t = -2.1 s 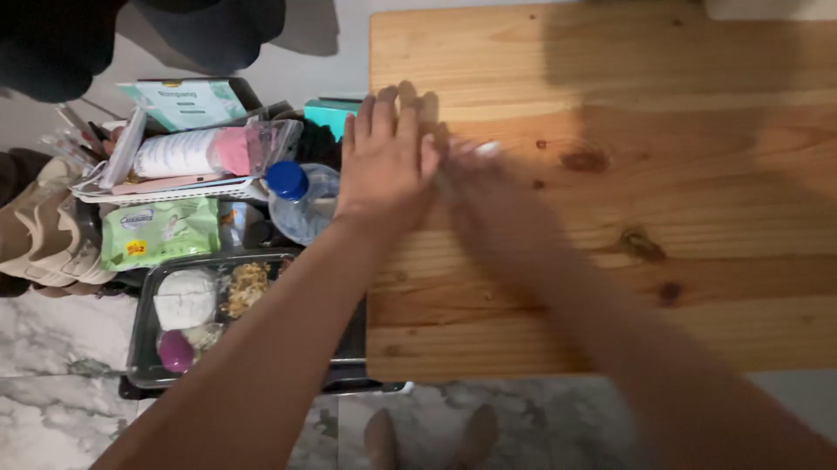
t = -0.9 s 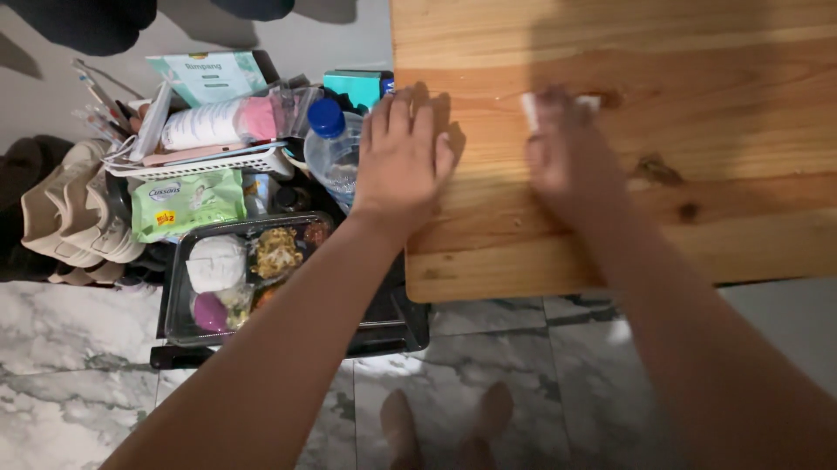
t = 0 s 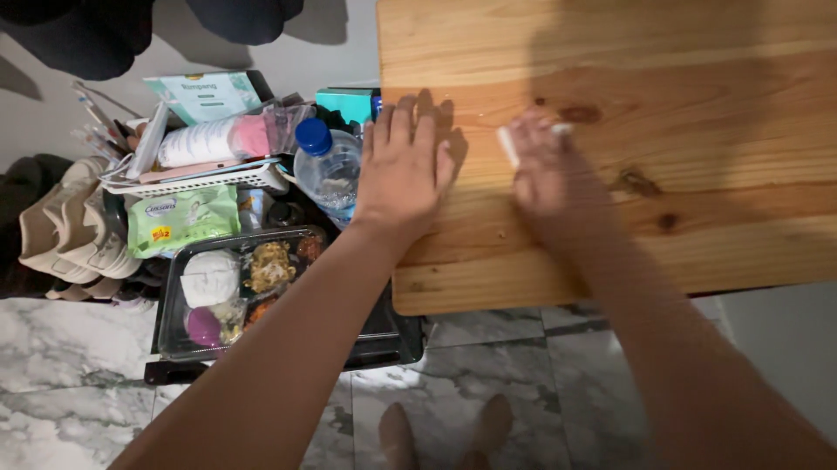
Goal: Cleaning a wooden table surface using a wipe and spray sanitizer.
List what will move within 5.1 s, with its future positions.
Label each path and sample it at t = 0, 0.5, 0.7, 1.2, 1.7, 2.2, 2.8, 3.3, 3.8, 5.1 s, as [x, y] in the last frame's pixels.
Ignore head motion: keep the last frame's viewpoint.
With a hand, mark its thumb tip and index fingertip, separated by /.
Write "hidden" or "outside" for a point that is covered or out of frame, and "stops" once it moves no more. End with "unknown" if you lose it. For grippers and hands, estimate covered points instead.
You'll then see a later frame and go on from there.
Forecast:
white cleaning wipe: [531, 140] [524, 145] [486, 161] [503, 174] [486, 187] [507, 188] [494, 210] [500, 214] [510, 202] [487, 117]
left hand: [444, 149]/[423, 110] [448, 143]/[427, 96] [448, 146]/[427, 107] [454, 155]/[435, 102] [444, 177]/[432, 138] [435, 187]/[427, 143] [440, 202]/[433, 162] [452, 205]/[440, 164] [455, 196]/[441, 162] [478, 130]/[460, 97]
right hand: [527, 171]/[522, 126] [519, 173]/[521, 126] [470, 201]/[471, 156] [507, 203]/[487, 168] [467, 233]/[463, 187] [500, 218]/[493, 177] [482, 245]/[478, 195] [494, 253]/[482, 203] [502, 236]/[492, 194] [444, 179]/[434, 152]

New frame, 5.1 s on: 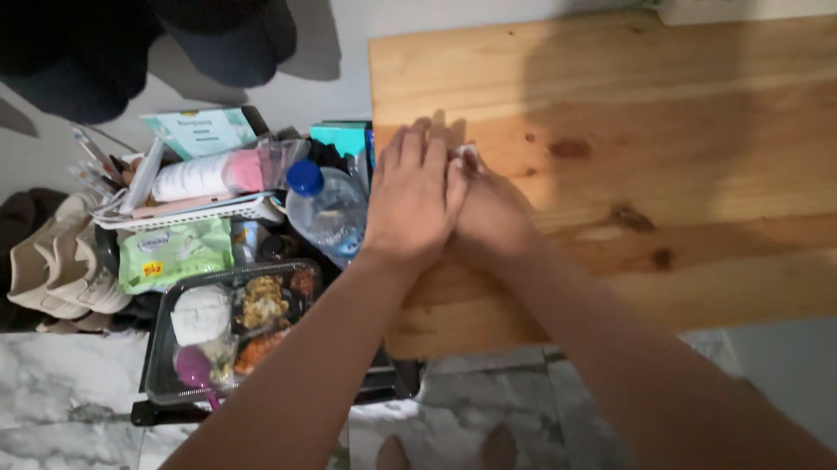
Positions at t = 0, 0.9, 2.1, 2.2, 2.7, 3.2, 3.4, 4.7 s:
white cleaning wipe: [466, 155] hidden [603, 202] [664, 196] [639, 212] [627, 213] [642, 222] [519, 286]
left hand: [456, 169]/[438, 136] [473, 133]/[471, 93] [554, 175]/[562, 140] [564, 176]/[572, 143] [586, 194]/[592, 165] [565, 224]/[587, 195] [550, 231]/[572, 202] [502, 250]/[524, 230]
right hand: [424, 216]/[415, 188] [435, 211]/[428, 176] [578, 246]/[586, 191] [628, 235]/[640, 193] [594, 245]/[607, 198] [588, 229]/[622, 193] [596, 229]/[637, 201] [468, 278]/[503, 252]

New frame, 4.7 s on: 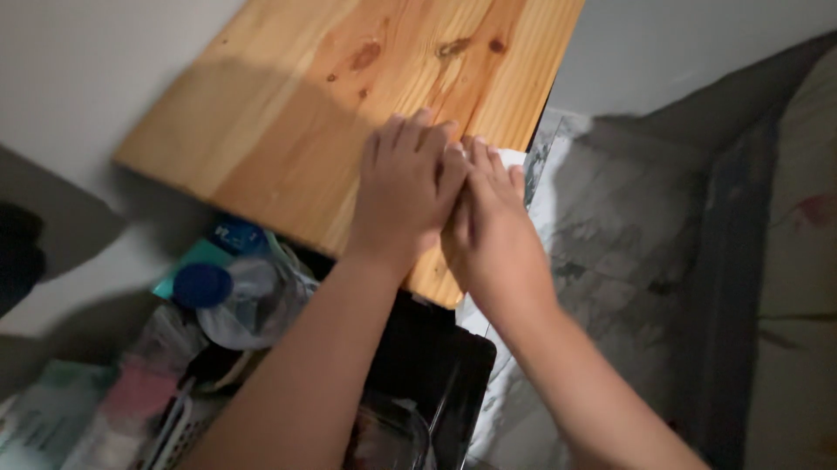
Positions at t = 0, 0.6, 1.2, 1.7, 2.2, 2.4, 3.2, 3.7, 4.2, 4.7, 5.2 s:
white cleaning wipe: [497, 159] [502, 127] [504, 153] [487, 182] [507, 149] [479, 194] [525, 124] [523, 127] [554, 50] [581, 10] outside
left hand: [454, 155]/[447, 127] [455, 156]/[457, 130] [478, 151]/[482, 105] [480, 151]/[484, 102] [466, 148]/[474, 95] [464, 152]/[468, 102] [461, 162]/[466, 115] [457, 176]/[466, 125] [493, 89]/[509, 37] [510, 52]/[527, 4] [524, 30]/outside
right hand: [459, 200]/[458, 155] [498, 172]/[523, 111] [500, 195]/[534, 139] [484, 213]/[516, 163] [501, 193]/[531, 136] [479, 232]/[505, 176] [511, 163]/[533, 121] [514, 156]/[531, 119] [541, 81]/[557, 45] [571, 37]/[583, 1] [579, 15]/outside

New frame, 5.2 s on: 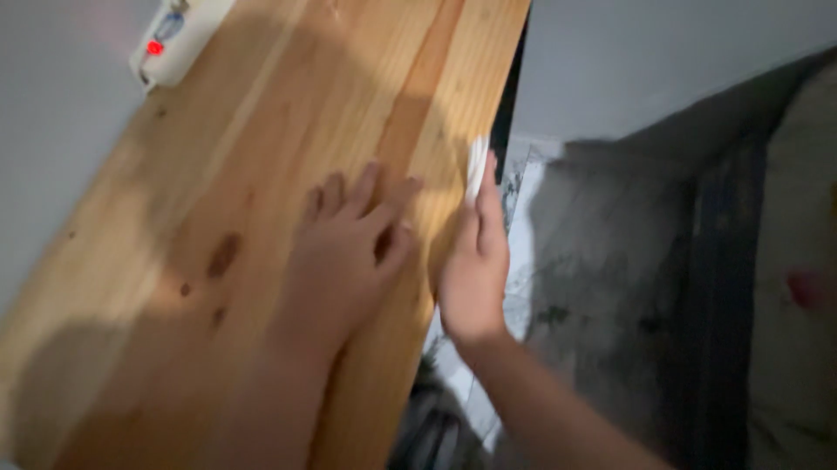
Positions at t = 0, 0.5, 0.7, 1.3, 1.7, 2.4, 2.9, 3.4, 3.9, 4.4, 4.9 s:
white cleaning wipe: [476, 168] [484, 152] [477, 139] [495, 85] [492, 78] outside outside outside outside outside outside
left hand: [406, 231]/[413, 179] [432, 161]/[439, 109] [430, 145]/[436, 90] [432, 143]/[439, 84] [445, 78]/[453, 28] [452, 9]/outside [458, 0]/outside outside outside outside outside
right hand: [469, 204]/[483, 156] [474, 189]/[484, 150] [473, 169]/[486, 127] [488, 114]/[500, 78] [489, 108]/[501, 71] [511, 10]/outside outside outside outside outside outside

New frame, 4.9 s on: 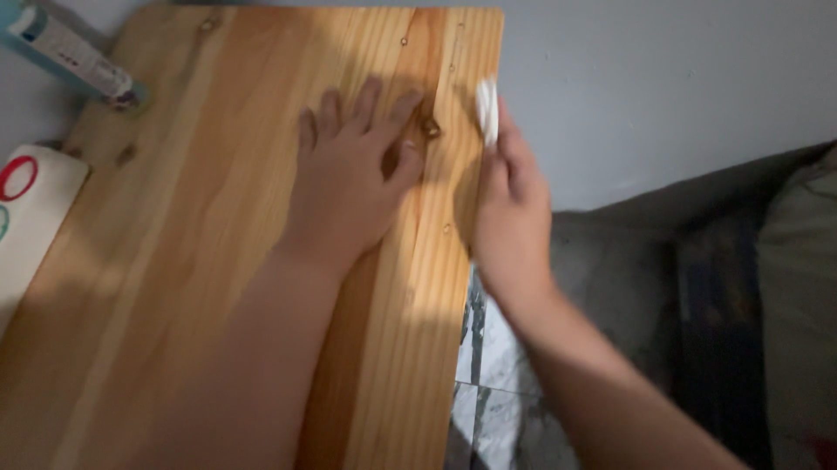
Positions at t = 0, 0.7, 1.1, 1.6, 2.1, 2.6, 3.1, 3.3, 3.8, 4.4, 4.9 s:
white cleaning wipe: [488, 111] [500, 43] [503, 15] outside [505, 2] [506, 21] [504, 9] [488, 19] [568, 25] [484, 49] [476, 104]
left hand: [410, 151]/[409, 91] [414, 131]/[417, 67] [431, 99]/[429, 42] [433, 88]/[431, 29] [429, 86]/[428, 27] [422, 92]/[421, 36] [424, 99]/[423, 42] [428, 97]/[426, 40] [424, 96]/[428, 46] [416, 135]/[415, 79] [415, 152]/[417, 93]
right hand: [493, 149]/[492, 96] [499, 83]/[480, 40] [504, 44]/outside [504, 36]/[494, 1] [506, 47]/[500, 3] [511, 54]/[501, 15] [527, 34]/outside [494, 72]/[496, 22] [581, 36]/outside [490, 119]/[488, 66] [478, 176]/[481, 116]

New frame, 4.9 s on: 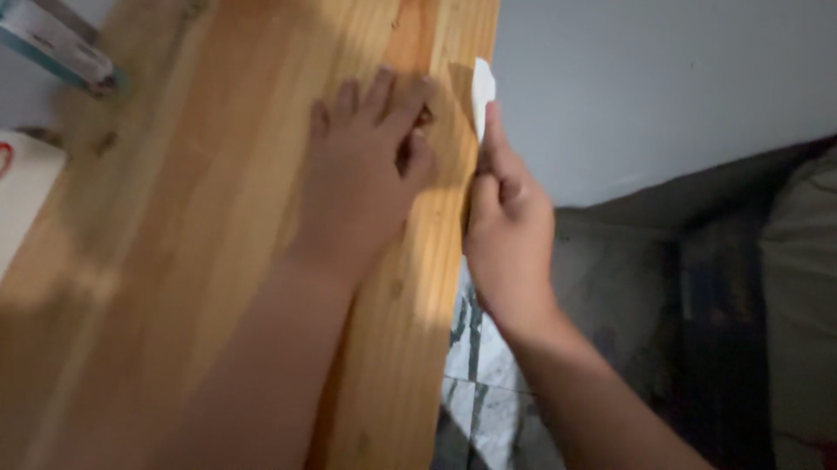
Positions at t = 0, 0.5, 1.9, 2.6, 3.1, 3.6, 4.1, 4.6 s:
white cleaning wipe: [483, 94] [484, 123] [448, 143] [447, 73] [443, 169] [446, 176] [444, 212] [438, 235]
left hand: [419, 142]/[422, 80] [432, 173]/[427, 106] [448, 152]/[455, 87] [433, 162]/[449, 105] [426, 180]/[431, 122] [426, 200]/[428, 146] [427, 205]/[431, 153] [420, 224]/[424, 171]
right hand: [483, 168]/[487, 107] [469, 178]/[462, 129] [433, 207]/[429, 142] [426, 117]/[429, 81] [430, 243]/[427, 174] [418, 227]/[421, 179] [426, 273]/[426, 212] [416, 305]/[428, 244]

